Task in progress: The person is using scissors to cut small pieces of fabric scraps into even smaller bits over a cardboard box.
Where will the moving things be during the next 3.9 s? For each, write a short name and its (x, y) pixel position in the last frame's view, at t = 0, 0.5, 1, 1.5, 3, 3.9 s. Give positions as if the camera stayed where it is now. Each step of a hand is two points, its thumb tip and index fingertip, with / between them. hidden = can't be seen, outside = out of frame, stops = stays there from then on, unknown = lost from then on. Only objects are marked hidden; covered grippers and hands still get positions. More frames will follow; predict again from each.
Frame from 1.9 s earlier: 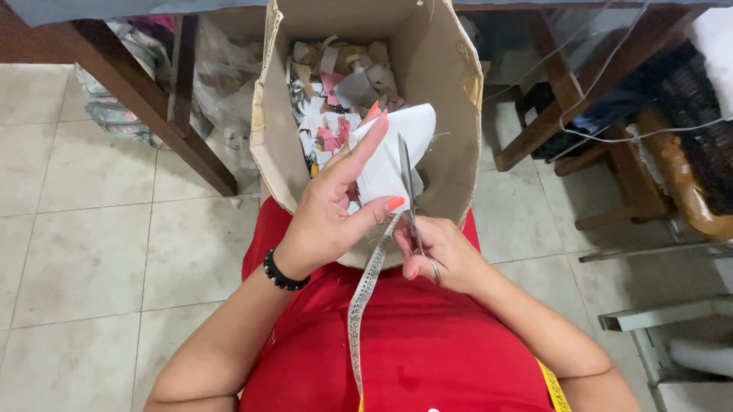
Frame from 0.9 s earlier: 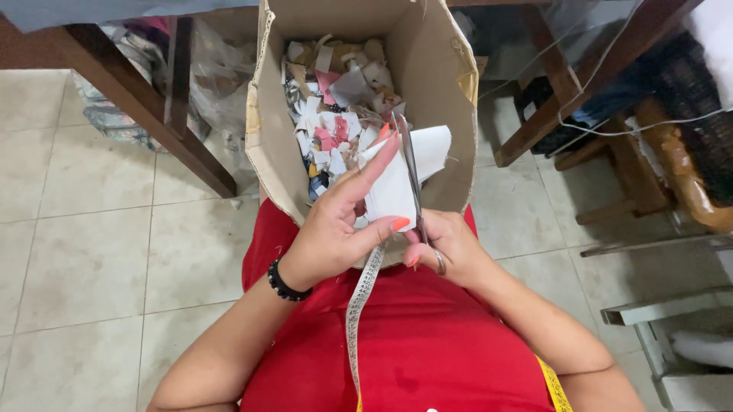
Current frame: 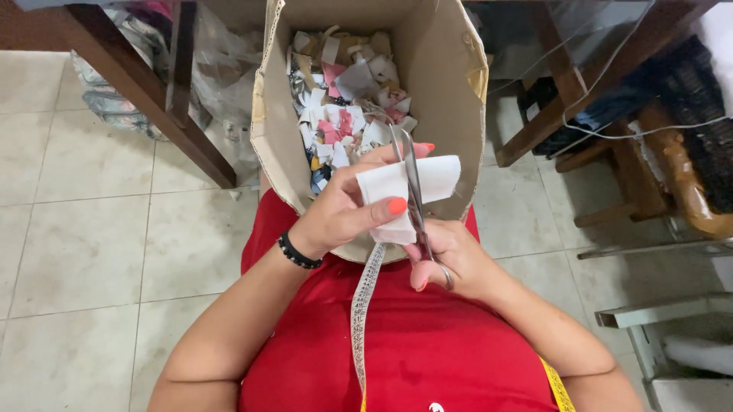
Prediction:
metal scissors: (417, 208) (424, 204) (480, 160) (493, 154) (440, 201) (414, 206)
small folded white fabric scrap: (403, 192) (402, 195) (412, 205) (398, 190) (364, 147) (393, 170)
left hand: (400, 199)/(421, 168) (402, 196)/(412, 188) (399, 214)/(410, 212) (400, 212)/(396, 166) (340, 147)/(341, 135) (386, 174)/(385, 165)
right hand: (416, 288)/(417, 263) (417, 283)/(423, 259) (415, 211)/(420, 179) (415, 177)/(435, 172) (452, 268)/(423, 241) (405, 276)/(421, 247)

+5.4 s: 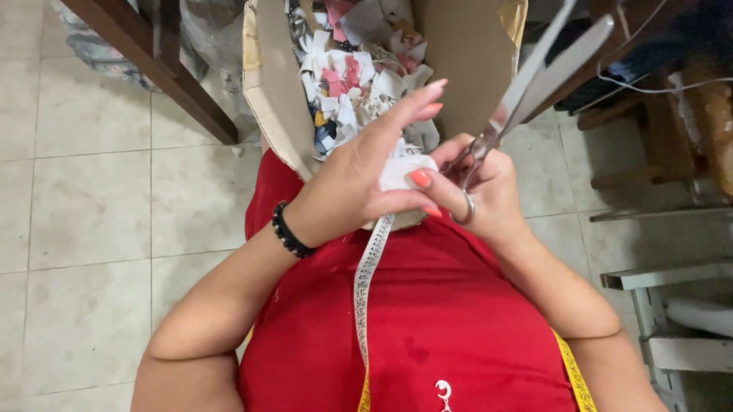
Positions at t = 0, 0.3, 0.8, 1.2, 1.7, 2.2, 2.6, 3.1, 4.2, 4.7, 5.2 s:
metal scissors: (490, 135) (510, 131) (428, 171) (428, 171) (433, 173) (426, 188) (427, 174) (436, 168) (575, 156) (517, 78) (536, 94)
small folded white fabric scrap: (403, 174) (403, 141) (398, 110) (401, 132) (385, 134) (412, 114) (405, 115) (409, 128) hidden hidden hidden
white fabric scrap with pink print: hidden hidden hidden hidden hidden hidden hidden hidden (416, 105) (424, 96) (418, 120)
left hand: (443, 218)/(437, 91) (397, 139)/(400, 129) (390, 112)/(391, 105) (399, 127)/(403, 124) (379, 128)/(390, 115) (401, 116)/(383, 95) (398, 117)/(385, 105) (411, 133)/(396, 113) (400, 103)/(400, 90) (406, 113)/(397, 95) (366, 85)/(370, 100)
right hand: (417, 174)/(431, 174) (448, 199)/(448, 157) (410, 234)/(430, 216) (414, 250)/(431, 219) (420, 236)/(440, 222) (422, 264)/(417, 217) (416, 243)/(441, 227) (429, 239)/(451, 219) (558, 210)/(515, 185) (478, 113)/(469, 89) (480, 108)/(525, 79)

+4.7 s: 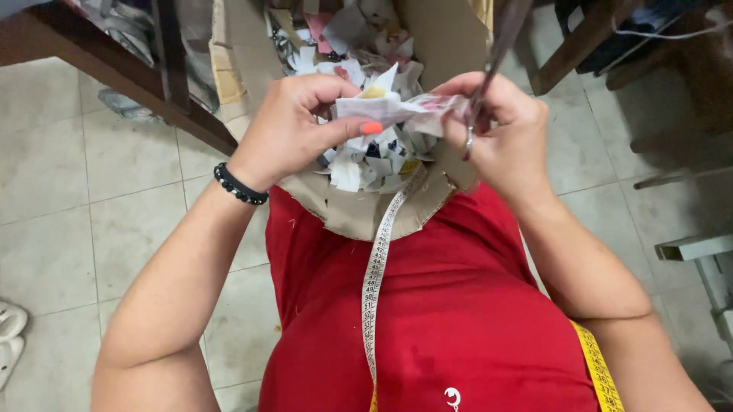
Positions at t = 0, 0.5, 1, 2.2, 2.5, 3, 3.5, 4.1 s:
metal scissors: (488, 74) (513, 87) (526, 74) (528, 52) (419, 47) (491, 51) (465, 46) (437, 65)
white fabric scrap with pink print: (399, 106) (396, 132) hidden hidden hidden hidden hidden hidden
large white fabric scrap with yellow mark: hidden hidden (372, 121) (375, 100) (348, 123) (377, 85) (327, 101) (318, 119)
left hand: (378, 129)/(367, 113) (354, 97)/(361, 109) (352, 118)/(351, 119) (334, 68)/(341, 53) (316, 44)/(324, 26) (386, 167)/(375, 150) (358, 142)/(341, 134) (285, 137)/(306, 104)
right hand: (455, 116)/(440, 95) (457, 110)/(499, 73) (479, 112)/(505, 89) (456, 130)/(486, 36) (385, 117)/(387, 82) (414, 108)/(420, 56) (393, 115)/(396, 70) (375, 137)/(388, 118)

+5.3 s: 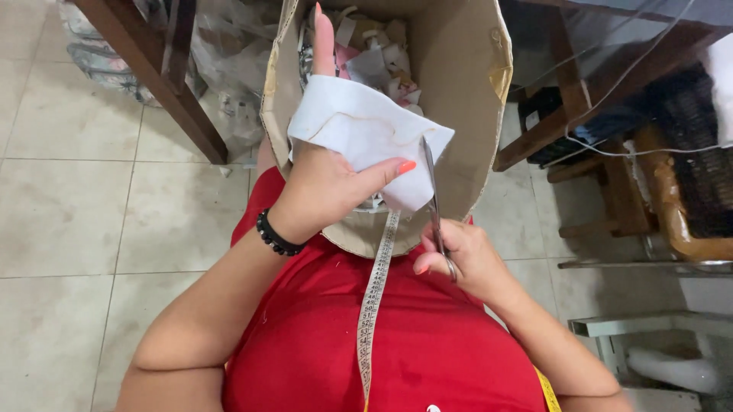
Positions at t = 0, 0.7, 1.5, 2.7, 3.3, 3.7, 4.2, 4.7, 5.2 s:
metal scissors: (434, 206) (456, 205) (435, 176) (433, 178) (429, 196) (431, 197) (484, 167) (455, 198) (434, 181)
large white fabric scrap with yellow mark: (366, 135) (334, 93) (371, 126) (382, 146) (370, 140) (377, 157) (385, 164) (369, 125) (395, 141)
left hand: (414, 157)/(319, 26) (373, 91)/(233, 4) (408, 135)/(304, 55) (415, 161)/(365, 86) (412, 174)/(379, 71) (410, 197)/(394, 95) (430, 189)/(387, 91) (393, 131)/(343, 69) (417, 147)/(366, 78)
right hand: (415, 266)/(433, 253) (475, 265)/(440, 260) (424, 230)/(419, 227) (419, 237)/(422, 228) (416, 257)/(438, 242) (417, 256)/(437, 240) (430, 198)/(438, 197) (459, 251)/(428, 231) (413, 239)/(425, 236)

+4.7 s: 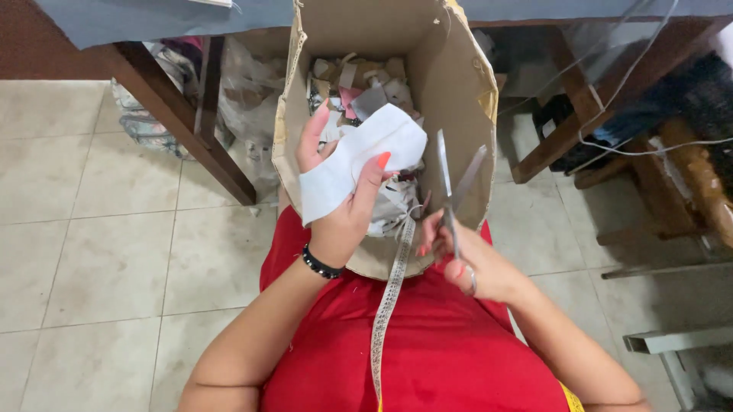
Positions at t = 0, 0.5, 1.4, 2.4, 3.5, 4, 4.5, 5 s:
metal scissors: (449, 215) (429, 201) (493, 173) (439, 207) (469, 226) (443, 194) (420, 219) (436, 200)
large white fabric scrap with yellow mark: (357, 158) (382, 169) (395, 194) (385, 175) (321, 156) (326, 177) (333, 181) (339, 194)
left hand: (379, 160)/(329, 114) (402, 172)/(350, 119) (409, 206)/(381, 141) (399, 167)/(361, 116) (378, 153)/(383, 150) (367, 169)/(373, 164) (392, 162)/(396, 158) (408, 180)/(411, 176)
right hand: (454, 265)/(430, 248) (413, 257)/(428, 254) (444, 206)/(457, 217) (420, 263)/(434, 257) (486, 281)/(448, 256) (424, 261)/(429, 249) (427, 286)/(405, 251) (421, 255)/(429, 253)

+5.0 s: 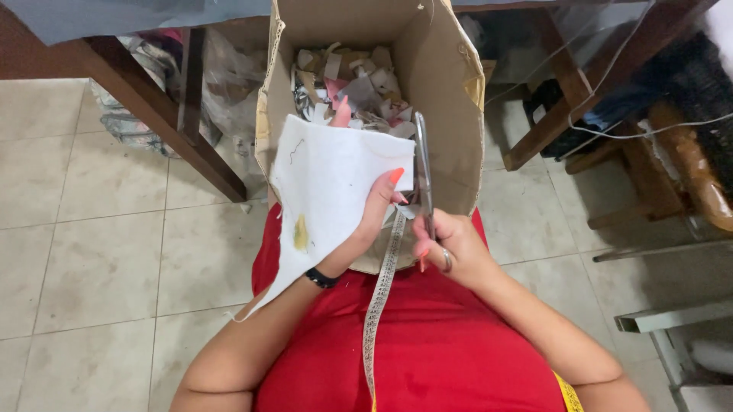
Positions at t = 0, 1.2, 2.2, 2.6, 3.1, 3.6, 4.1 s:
metal scissors: (425, 192) (422, 221) (426, 209) (430, 202) (434, 204) (440, 199) (433, 214)
large white fabric scrap with yellow mark: (329, 189) (348, 68) (373, 101) (379, 135) (395, 165) (407, 186) (425, 143)
left hand: (398, 172)/(401, 168) (338, 68)/outside (349, 123)/(349, 71) (368, 158)/(370, 121) (386, 195)/(370, 132) (287, 292)/(373, 202) (391, 191)/(417, 107)
right hand: (412, 248)/(420, 245) (424, 287)/(409, 250) (410, 274)/(425, 250) (412, 277)/(432, 250) (417, 273)/(435, 254) (421, 269)/(441, 249) (424, 287)/(448, 254)

